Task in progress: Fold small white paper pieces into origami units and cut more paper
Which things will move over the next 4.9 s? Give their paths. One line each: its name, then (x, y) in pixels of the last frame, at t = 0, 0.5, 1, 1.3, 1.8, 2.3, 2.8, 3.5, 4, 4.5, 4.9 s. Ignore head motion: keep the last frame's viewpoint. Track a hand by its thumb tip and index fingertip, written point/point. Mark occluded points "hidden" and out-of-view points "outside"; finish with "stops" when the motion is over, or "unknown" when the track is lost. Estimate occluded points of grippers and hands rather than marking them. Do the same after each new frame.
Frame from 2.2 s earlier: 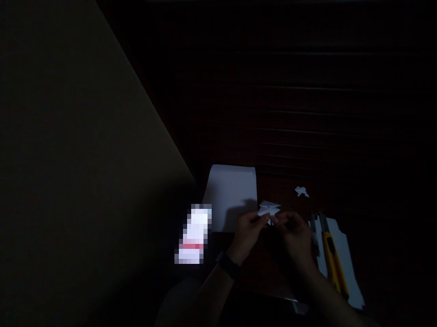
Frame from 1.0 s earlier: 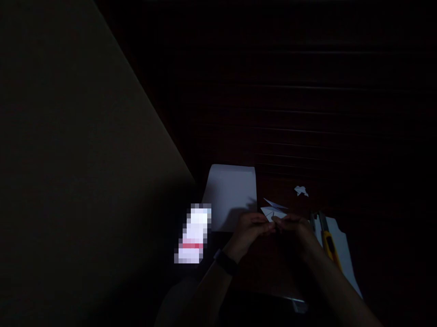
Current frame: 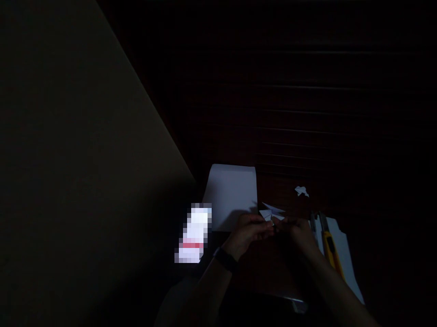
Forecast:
partly folded white origami paper: (272, 213) (272, 213) (272, 215) (274, 217) (274, 224) (272, 234) (275, 252) (273, 253) (273, 257) (274, 262) (268, 262)
left hand: (272, 224)/(273, 225) (274, 225)/(274, 225) (277, 229)/(273, 228) (277, 231)/(271, 231) (276, 239)/(268, 238) (277, 254)/(269, 251) (277, 265)/(274, 271) (273, 262)/(271, 266) (278, 273)/(274, 266) (281, 283)/(277, 266) (276, 276)/(275, 267)

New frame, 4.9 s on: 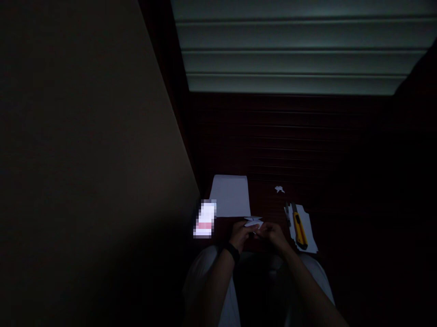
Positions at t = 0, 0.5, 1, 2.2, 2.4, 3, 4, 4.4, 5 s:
partly folded white origami paper: (254, 222) (255, 222) (254, 221) (252, 193) (251, 192) (252, 191) (249, 193) (250, 193) (253, 197)
left hand: (258, 226)/(258, 226) (257, 225)/(251, 214) (257, 224)/(252, 215) (249, 192)/(248, 186) (249, 193)/(251, 192) (252, 192)/(251, 189) (251, 192)/(246, 188) (252, 192)/(248, 188) (249, 191)/(252, 191)
right hand: (257, 231)/(262, 232) (257, 230)/(262, 233) (258, 229)/(262, 231) (255, 198)/(254, 193) (257, 196)/(255, 193) (256, 197)/(255, 194) (259, 200)/(254, 196) (260, 200)/(254, 197) (259, 196)/(258, 198)

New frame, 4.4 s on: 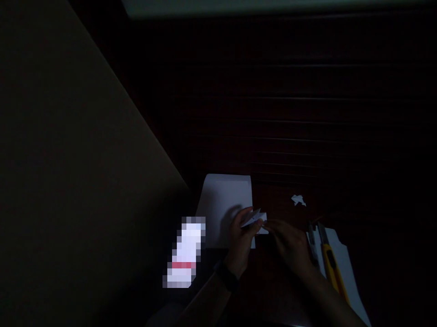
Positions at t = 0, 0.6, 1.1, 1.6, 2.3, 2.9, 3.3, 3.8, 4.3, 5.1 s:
partly folded white origami paper: (257, 220) (262, 228) (264, 231) (264, 228) (261, 227) (262, 229) (262, 229) (263, 231) (264, 233) (265, 241)
left hand: (261, 222)/(254, 209) (256, 219)/(260, 215) (266, 229)/(265, 221) (270, 236)/(270, 229) (270, 228)/(268, 229) (267, 228)/(261, 224) (268, 227)/(258, 224) (269, 230)/(255, 226) (270, 232)/(256, 227) (271, 239)/(263, 226)
right hand: (274, 233)/(264, 227) (273, 227)/(271, 228) (272, 226)/(269, 227) (275, 228)/(270, 226) (272, 225)/(270, 226) (273, 223)/(271, 225) (273, 223)/(271, 225) (276, 220)/(271, 222) (271, 225)/(269, 228) (269, 231)/(265, 231)

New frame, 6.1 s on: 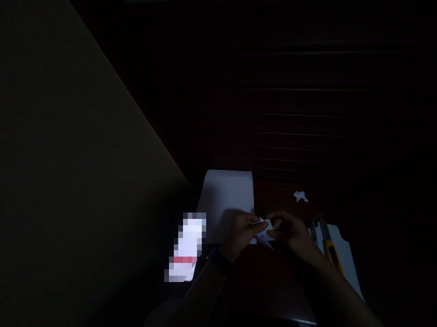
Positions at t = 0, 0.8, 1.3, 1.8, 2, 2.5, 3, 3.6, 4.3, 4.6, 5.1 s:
partly folded white origami paper: (265, 232) (271, 228) (266, 227) (265, 234) (265, 238) (263, 225) stops
left hand: (269, 223)/(264, 226) (273, 232)/(270, 228) (273, 230)/(267, 221) (270, 238)/(265, 222) (271, 242)/(267, 223) (266, 224)/(262, 219) (266, 227)/(265, 220) (268, 227)/(264, 220) (265, 228)/(262, 219) stops
right hand: (269, 231)/(269, 218) (271, 225)/(274, 213) (274, 221)/(275, 213) (273, 231)/(272, 220) (275, 233)/(276, 223) (273, 228)/(272, 220) (273, 226)/(273, 223) (273, 223)/(272, 223) (278, 234)/(267, 230) (276, 229)/(269, 226) (282, 237)/(268, 232)

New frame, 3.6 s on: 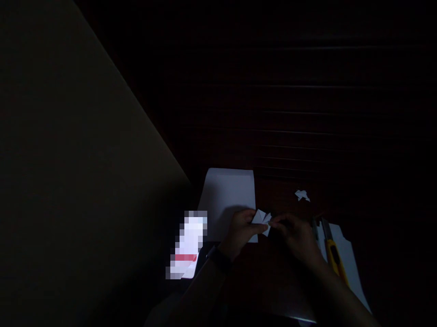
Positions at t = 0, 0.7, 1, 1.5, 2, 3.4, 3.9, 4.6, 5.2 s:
partly folded white origami paper: (262, 223) (260, 223) (260, 224) (261, 225) (262, 224) (270, 217) (264, 217) (271, 223) (275, 223)
left hand: (269, 226)/(266, 218) (267, 226)/(263, 217) (266, 227)/(264, 217) (265, 229)/(266, 219) (264, 228)/(267, 218) (277, 228)/(270, 209) (264, 219)/(265, 212) (265, 224)/(263, 209) (269, 222)/(273, 223)
right hand: (274, 222)/(274, 222) (280, 233)/(268, 229) (277, 228)/(270, 225) (283, 236)/(269, 231) (282, 232)/(273, 228) (278, 222)/(280, 222) (283, 221)/(280, 216) (278, 223)/(274, 220) (276, 226)/(273, 219)

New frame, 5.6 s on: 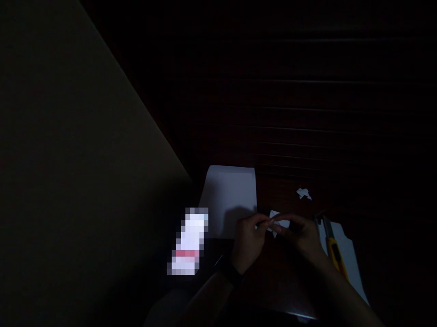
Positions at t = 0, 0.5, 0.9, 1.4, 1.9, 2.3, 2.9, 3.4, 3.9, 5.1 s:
left hand: (270, 220)/(276, 222) (272, 220)/(275, 220) (269, 220)/(271, 222) (272, 223)/(272, 225) (271, 223)/(269, 221) (274, 225)/(272, 220) (278, 228)/(274, 227) (273, 228)/(269, 234) (272, 221)/(271, 232) (274, 226)/(273, 236)
right hand: (276, 226)/(274, 219) (279, 220)/(277, 221) (279, 221)/(280, 220) (280, 221)/(284, 222) (280, 223)/(282, 217) (280, 223)/(280, 217) (280, 227)/(279, 220) (276, 229)/(277, 222) (277, 231)/(277, 214) (278, 231)/(277, 207)

